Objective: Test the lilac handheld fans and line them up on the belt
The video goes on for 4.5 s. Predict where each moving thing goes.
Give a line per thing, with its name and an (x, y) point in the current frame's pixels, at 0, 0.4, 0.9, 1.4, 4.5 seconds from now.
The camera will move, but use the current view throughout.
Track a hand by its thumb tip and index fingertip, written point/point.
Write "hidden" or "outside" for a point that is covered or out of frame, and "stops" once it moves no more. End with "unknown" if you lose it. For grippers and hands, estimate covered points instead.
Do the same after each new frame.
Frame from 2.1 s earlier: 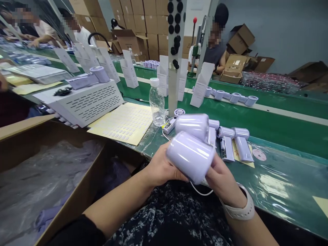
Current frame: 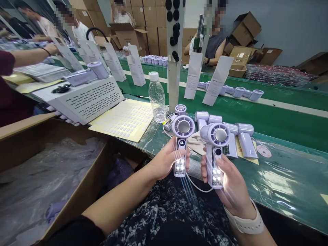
lilac handheld fan: (181, 143) (180, 144) (164, 144) (173, 154) (184, 160)
lilac handheld fan: (216, 152) (212, 151) (186, 134) stops
left hand: (190, 150)/(185, 146) (188, 149)/(183, 146) (167, 150)/(172, 139) (143, 130)/(146, 133) (119, 130)/(110, 136)
right hand: (214, 156)/(206, 157) (210, 154)/(203, 156) (179, 150)/(181, 134) (174, 160)/(170, 150) (185, 161)/(179, 166)

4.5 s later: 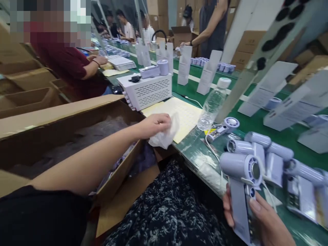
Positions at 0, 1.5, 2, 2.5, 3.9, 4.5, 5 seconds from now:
lilac handheld fan: (242, 191) (224, 177) (221, 174) (214, 166) hidden hidden hidden
lilac handheld fan: (241, 149) (241, 149) (241, 149) (241, 149) (263, 165) (288, 188) (255, 186)
lilac handheld fan: (223, 130) (223, 130) (223, 130) (223, 130) (223, 130) (225, 135) (237, 180)
clear plastic bag: (165, 133) (209, 140) (201, 141) (196, 157) hidden hidden hidden
left hand: (172, 127)/(164, 130) (218, 161)/(238, 151) (211, 163)/(227, 147) (210, 142)/(218, 111) (203, 169)/(202, 164) (237, 151)/(232, 135) (247, 178)/(245, 182)
right hand: (249, 195)/(230, 192) (223, 186)/(218, 183) (219, 187)/(216, 179) (208, 187)/(204, 175) (273, 175)/(251, 165) (292, 205)/(269, 179) (254, 196)/(253, 169)

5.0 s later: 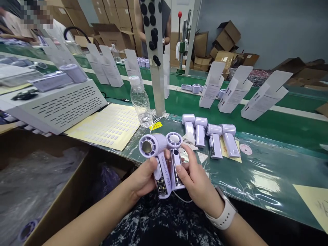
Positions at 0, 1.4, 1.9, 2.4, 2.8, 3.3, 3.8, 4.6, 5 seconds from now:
lilac handheld fan: (176, 159) (148, 141) (145, 138) (148, 142) (178, 144) (209, 147) (194, 152) (193, 155) (194, 156)
lilac handheld fan: (157, 163) (128, 148) (124, 148) (127, 157) (137, 149) (146, 143) (162, 152) (159, 151) (159, 150)
white charging cable: (182, 200) (147, 211) (144, 214) (159, 207) (171, 201) stops
left hand: (153, 159)/(168, 160) (107, 143)/(145, 150) (99, 144)/(141, 148) (100, 159)/(147, 157) unknown
right hand: (175, 167)/(178, 145) (154, 180)/(157, 193) (156, 179)/(155, 192) (164, 169)/(164, 189) (184, 159)/(183, 147) (199, 158)/(197, 154) (188, 162)/(186, 155) (191, 161)/(187, 165) (192, 160)/(187, 163)

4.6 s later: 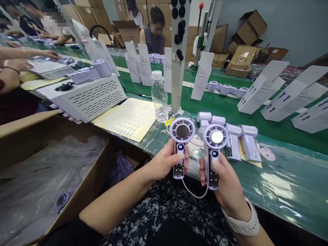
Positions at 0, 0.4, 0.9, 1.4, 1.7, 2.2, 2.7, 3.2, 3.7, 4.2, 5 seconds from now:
lilac handheld fan: (213, 153) (214, 155) (215, 155) (221, 168) (219, 165) (223, 165) (221, 165) (232, 187) (278, 238) (235, 199) (198, 165)
lilac handheld fan: (180, 146) (180, 144) (180, 147) (191, 160) (185, 154) (191, 154) (193, 157) (192, 179) (173, 165) (145, 146) (180, 158)
left hand: (187, 158)/(186, 151) (186, 153)/(186, 145) (188, 150)/(183, 142) (187, 160)/(187, 147) (196, 162)/(194, 152) (191, 156)/(193, 144) (193, 157)/(191, 150) (193, 173)/(194, 161) unknown
right hand: (211, 159)/(205, 162) (212, 158)/(206, 161) (223, 155)/(207, 167) (229, 160)/(212, 157) (224, 154)/(212, 163) (233, 156)/(221, 153) (224, 153)/(214, 150) (214, 192)/(224, 169) (239, 204)/(243, 180) unknown

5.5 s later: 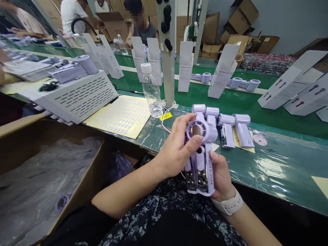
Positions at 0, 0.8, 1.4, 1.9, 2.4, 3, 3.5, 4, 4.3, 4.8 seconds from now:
lilac handheld fan: (191, 167) (249, 158) (202, 193) (189, 193) (198, 183) (187, 193) (181, 194) (189, 187) (193, 194) (195, 197)
lilac handheld fan: (202, 152) (282, 158) (226, 179) (212, 177) (220, 171) (207, 180) (201, 177) (202, 174) (208, 173) (211, 175)
white wiping cloth: (192, 134) (192, 134) (192, 134) (191, 135) (191, 136) (194, 157) (189, 156) (193, 146) (180, 142) (178, 136)
left hand: (201, 136)/(196, 117) (189, 132)/(186, 123) (210, 153)/(230, 141) (200, 139)/(207, 134) (188, 125)/(187, 137) (194, 155)/(212, 147) (193, 162)/(206, 151) (196, 140)/(205, 152) (190, 122)/(204, 140) (181, 115)/(196, 128)
right hand: (207, 149)/(190, 137) (290, 156)/(242, 142) (228, 170)/(195, 212) (218, 167)/(189, 198) (227, 166)/(193, 186) (209, 162)/(177, 197) (203, 163)/(172, 198) (205, 162)/(178, 190) (209, 164)/(183, 199) (212, 165)/(188, 204)

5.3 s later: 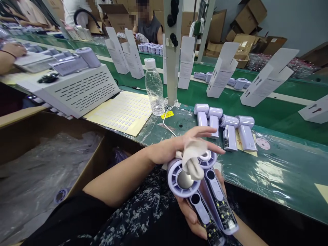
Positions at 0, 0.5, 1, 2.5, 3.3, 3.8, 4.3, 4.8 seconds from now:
lilac handheld fan: (194, 198) (189, 199) (191, 204) outside outside stops
lilac handheld fan: (213, 181) (208, 180) (209, 181) outside outside stops
lilac handheld fan: (229, 131) (229, 131) (229, 131) (229, 131) (204, 132) (176, 137) (173, 141) (179, 113)
lilac handheld fan: (247, 132) (247, 132) (247, 132) (247, 132) (221, 135) (186, 146) (183, 133) (214, 111)
white wiping cloth: (193, 157) (196, 167) (193, 167) (171, 118) stops
white charging cable: (167, 126) (167, 126) (167, 126) (167, 126) (167, 126) (185, 185) (185, 191) (204, 174)
left hand: (198, 139)/(215, 153) (199, 159)/(209, 154) (197, 155)/(210, 154) (169, 134)/(170, 129) (203, 142)/(216, 137) (174, 133)/(180, 130) (181, 142)/(184, 140) (184, 116)/(188, 110)
right hand: (211, 165)/(181, 202) (207, 165)/(177, 201) (204, 168)/(177, 208) (322, 153)/outside (203, 156)/(204, 139) (186, 145)/(183, 146) (196, 144)/(195, 149) (206, 138)/(203, 144)

